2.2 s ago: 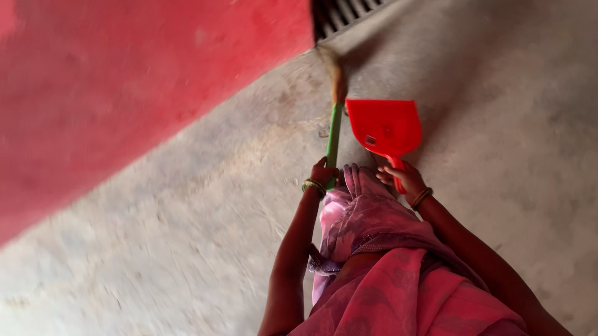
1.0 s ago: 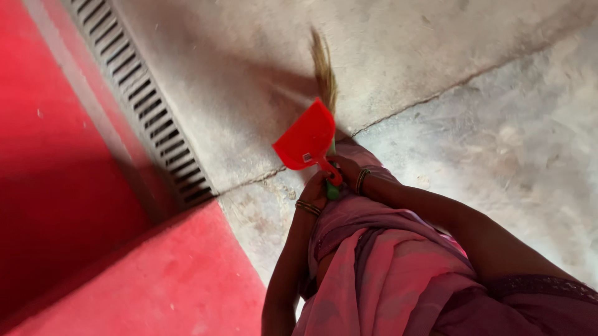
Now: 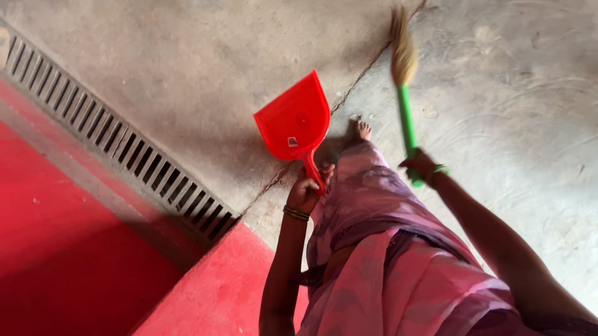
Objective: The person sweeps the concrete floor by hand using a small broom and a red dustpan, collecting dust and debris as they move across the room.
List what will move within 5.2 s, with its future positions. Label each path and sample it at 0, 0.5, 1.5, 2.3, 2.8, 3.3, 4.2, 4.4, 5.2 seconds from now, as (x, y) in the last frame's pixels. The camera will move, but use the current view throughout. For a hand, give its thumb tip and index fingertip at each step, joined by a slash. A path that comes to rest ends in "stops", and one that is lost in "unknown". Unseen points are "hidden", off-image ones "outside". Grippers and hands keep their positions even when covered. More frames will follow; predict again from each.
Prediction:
red plastic dustpan: (295, 121) (321, 98) outside outside outside outside outside outside outside
grass broom with green handle: (404, 95) (340, 137) (361, 74) outside outside outside outside outside outside
left hand: (315, 185)/(321, 167) (337, 151)/(337, 146) (383, 66)/(373, 63) (356, 2)/outside outside outside outside outside outside
right hand: (398, 165)/(408, 154) (382, 167)/(373, 142) (407, 118)/(400, 88) (397, 63)/(392, 47) (388, 9)/outside outside outside outside outside

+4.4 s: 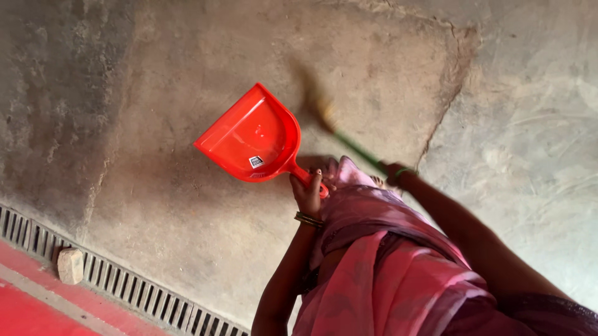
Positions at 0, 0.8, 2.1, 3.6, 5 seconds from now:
red plastic dustpan: (251, 136) (176, 147) (127, 99) (60, 79) outside
grass broom with green handle: (339, 135) (338, 35) (229, 56) (104, 30) outside
left hand: (318, 172)/(304, 167) (248, 155)/(238, 159) (195, 79)/(193, 89) (107, 82)/(109, 90) (22, 10)/(27, 21)
right hand: (389, 182)/(378, 161) (346, 99)/(350, 82) (284, 67)/(270, 56) (173, 46)/(153, 29) outside

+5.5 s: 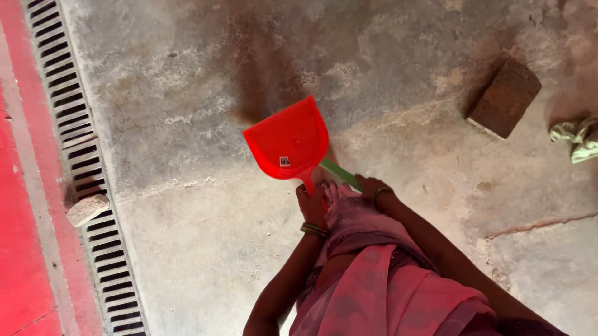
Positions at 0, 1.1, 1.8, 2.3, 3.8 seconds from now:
red plastic dustpan: (288, 142) (258, 59) (224, 18) (183, 14) (184, 76)
grass broom with green handle: (327, 165) (315, 66) outside (249, 41) (213, 58)
left hand: (320, 185)/(312, 184) (306, 90)/(296, 96) (271, 47)/(264, 53) (230, 34)/(225, 42) (216, 31)/(220, 42)
right hand: (362, 196)/(356, 178) (364, 98)/(360, 88) (376, 28)/(381, 23) (294, 48)/(279, 37) outside

